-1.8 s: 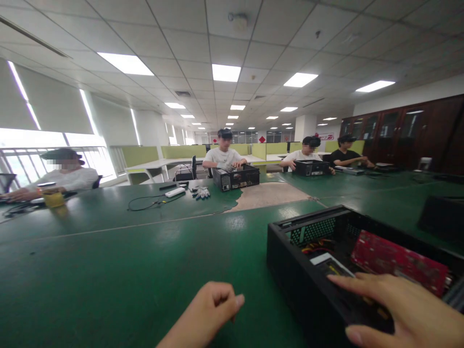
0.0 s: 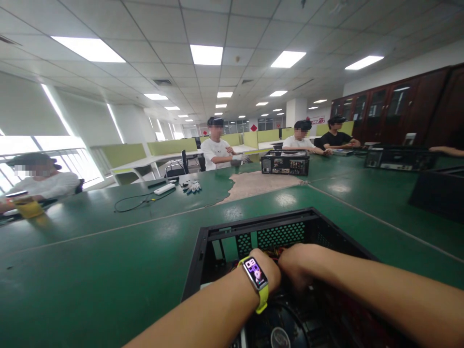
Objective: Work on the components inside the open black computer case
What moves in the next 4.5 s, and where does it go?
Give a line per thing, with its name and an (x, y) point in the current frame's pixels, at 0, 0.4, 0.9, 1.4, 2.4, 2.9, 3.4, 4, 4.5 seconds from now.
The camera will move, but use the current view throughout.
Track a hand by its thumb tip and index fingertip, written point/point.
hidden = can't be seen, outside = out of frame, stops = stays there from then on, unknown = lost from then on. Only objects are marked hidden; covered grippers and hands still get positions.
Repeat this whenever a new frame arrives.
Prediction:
left hand: (272, 285)/(273, 287) (272, 287)/(271, 288) (266, 299)/(268, 286) unknown
right hand: (309, 300)/(301, 286) (306, 294)/(287, 277) (309, 296)/(290, 277) (306, 295)/(289, 278) (303, 292)/(288, 274) (304, 293)/(289, 275) (306, 295)/(290, 279) (304, 294)/(288, 276) (301, 289)/(288, 274)

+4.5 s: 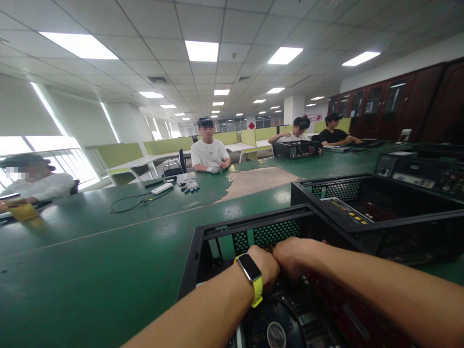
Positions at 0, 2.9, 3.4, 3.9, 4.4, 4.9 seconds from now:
open black computer case: (376, 215) hidden (342, 251) (254, 276) stops

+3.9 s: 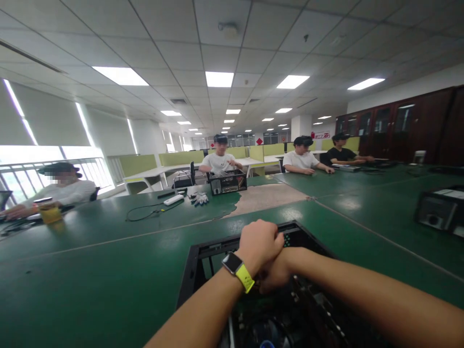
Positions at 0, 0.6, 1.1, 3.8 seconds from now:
left hand: (280, 235)/(272, 241) (267, 261)/(263, 258) (269, 263)/(265, 261) (263, 287)/(259, 273)
right hand: (261, 297)/(263, 288) (263, 302)/(260, 291) (256, 301)/(258, 278) (273, 285)/(269, 273)

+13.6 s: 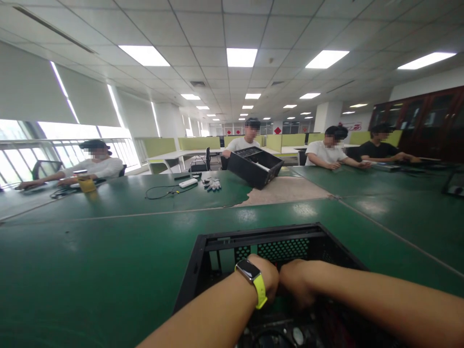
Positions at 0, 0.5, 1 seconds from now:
left hand: (258, 310)/(269, 288) (259, 316)/(269, 301) unknown
right hand: (302, 317)/(299, 306) (306, 321)/(301, 303) (315, 323)/(303, 305)

